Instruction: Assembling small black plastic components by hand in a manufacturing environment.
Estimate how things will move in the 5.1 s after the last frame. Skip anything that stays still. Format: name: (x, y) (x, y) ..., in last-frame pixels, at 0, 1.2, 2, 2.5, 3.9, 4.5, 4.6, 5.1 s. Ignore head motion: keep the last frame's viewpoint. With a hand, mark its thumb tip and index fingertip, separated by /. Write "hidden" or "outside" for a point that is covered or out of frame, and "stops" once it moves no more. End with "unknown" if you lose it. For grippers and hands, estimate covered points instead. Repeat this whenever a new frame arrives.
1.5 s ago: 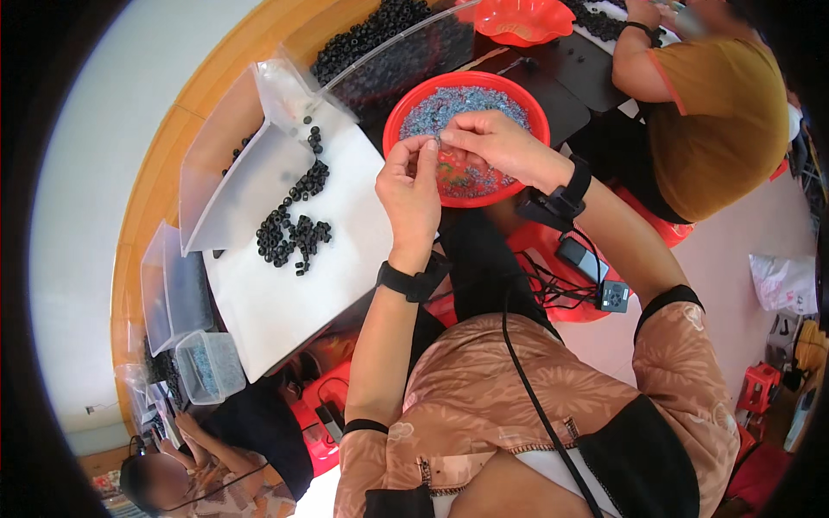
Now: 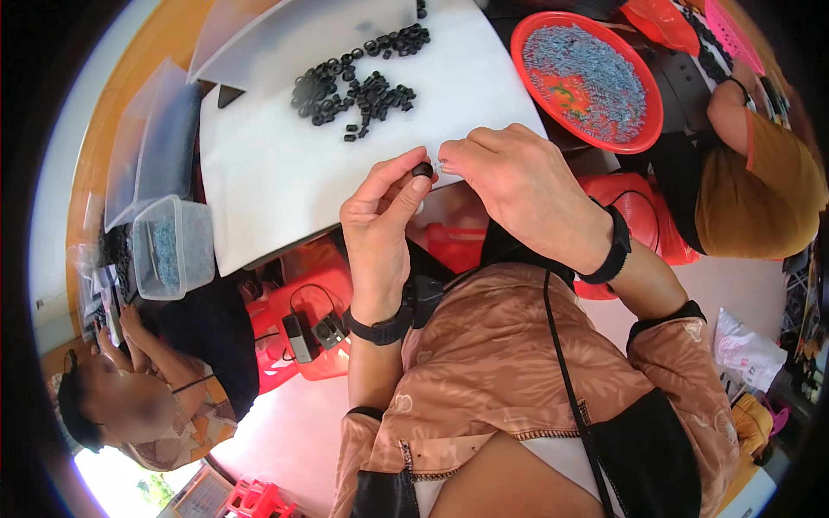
black plastic ring housing: (422, 171) (384, 167) (362, 169) (384, 159) (393, 147) (410, 146) (412, 148) (423, 156)
small black plastic insert: (361, 133) (361, 133) (362, 126) (366, 142) (394, 131) (412, 130) (414, 131) (432, 144)
small metal spring: (438, 164) (385, 164) (363, 165) hidden hidden hidden hidden hidden
left hand: (425, 182)/(416, 149) (382, 174)/(377, 154) (350, 173)/(357, 156) (368, 156)/(376, 145) (392, 155)/(383, 138) (412, 154)/(402, 137) (414, 153)/(402, 134) (429, 163)/(407, 137)
right hand: (472, 174)/(457, 161) (428, 175)/(405, 136) (379, 129)/(372, 125) (393, 142)/(359, 133) (410, 132)/(409, 136) (430, 135)/(429, 138) (430, 137)/(430, 138) (441, 149)/(436, 140)

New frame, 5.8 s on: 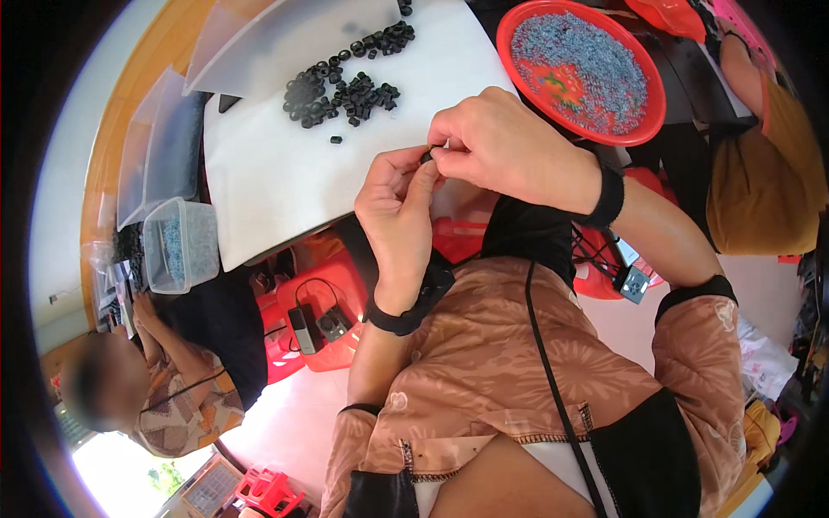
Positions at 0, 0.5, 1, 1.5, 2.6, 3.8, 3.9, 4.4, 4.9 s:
black plastic ring housing: (426, 158) (414, 130) (421, 143) hidden hidden (421, 118) (423, 119) (435, 116) hidden
left hand: (428, 159)/(426, 147) (403, 134)/(413, 125) (404, 133)/(418, 126) (440, 161)/(458, 159) (423, 134)/(440, 126) (425, 128)/(420, 104) (432, 125)/(423, 104) (436, 119)/(435, 102) (421, 124)/(417, 102)
right hand: (442, 151)/(441, 141) (430, 145)/(413, 112) (425, 157)/(412, 120) (469, 178)/(440, 144) (451, 147)/(424, 109) (419, 92)/(447, 137) (421, 96)/(452, 139) unknown

